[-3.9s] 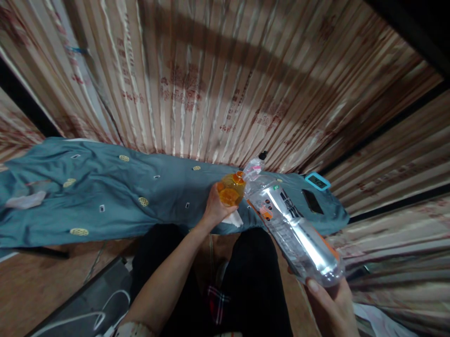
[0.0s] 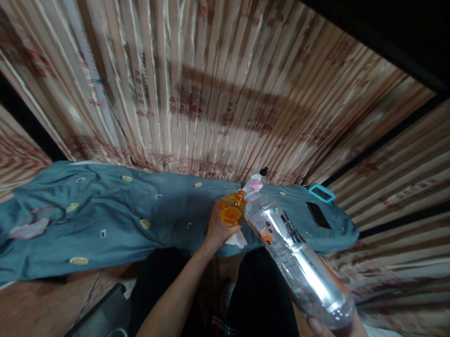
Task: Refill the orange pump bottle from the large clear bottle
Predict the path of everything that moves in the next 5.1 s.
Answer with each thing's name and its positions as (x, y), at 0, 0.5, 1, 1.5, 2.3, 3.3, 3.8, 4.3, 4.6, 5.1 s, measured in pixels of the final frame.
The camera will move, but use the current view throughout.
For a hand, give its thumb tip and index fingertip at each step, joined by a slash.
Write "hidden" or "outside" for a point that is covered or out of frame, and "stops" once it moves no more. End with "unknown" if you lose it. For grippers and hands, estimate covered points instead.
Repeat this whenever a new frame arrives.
large clear bottle with silver and orange label: hidden hidden hidden (296, 250) (296, 254) (295, 257) stops

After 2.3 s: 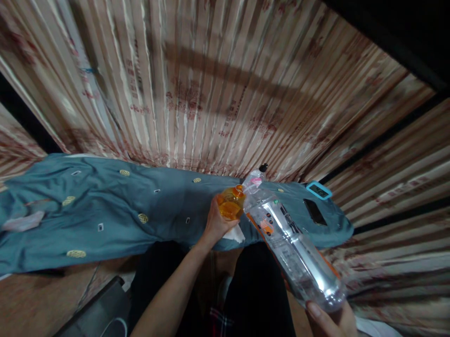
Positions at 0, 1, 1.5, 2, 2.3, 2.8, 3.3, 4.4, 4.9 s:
right hand: (308, 295)/(311, 271) (311, 308)/(308, 273) (308, 303)/(307, 276) (308, 301)/(309, 273) (310, 301)/(310, 275) (305, 308)/(308, 275) (305, 302)/(309, 273) (307, 306)/(310, 272) (311, 305)/(310, 273)

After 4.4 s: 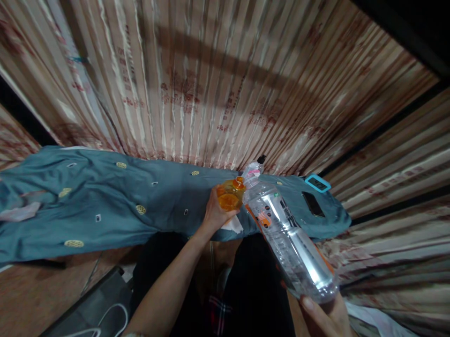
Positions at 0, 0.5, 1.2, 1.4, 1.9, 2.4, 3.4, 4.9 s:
right hand: (302, 289)/(307, 259) (306, 288)/(306, 260) (301, 290)/(308, 262) (301, 290)/(310, 263) (298, 290)/(313, 256) (295, 284)/(314, 257) (293, 286)/(330, 250) (291, 281)/(322, 257)

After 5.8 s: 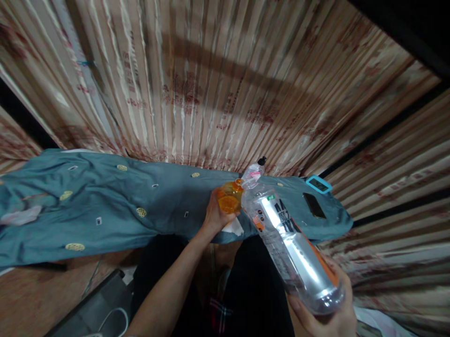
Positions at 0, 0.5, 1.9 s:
left hand: (235, 213)/(223, 189) (236, 213)/(222, 189) (233, 203)/(222, 188)

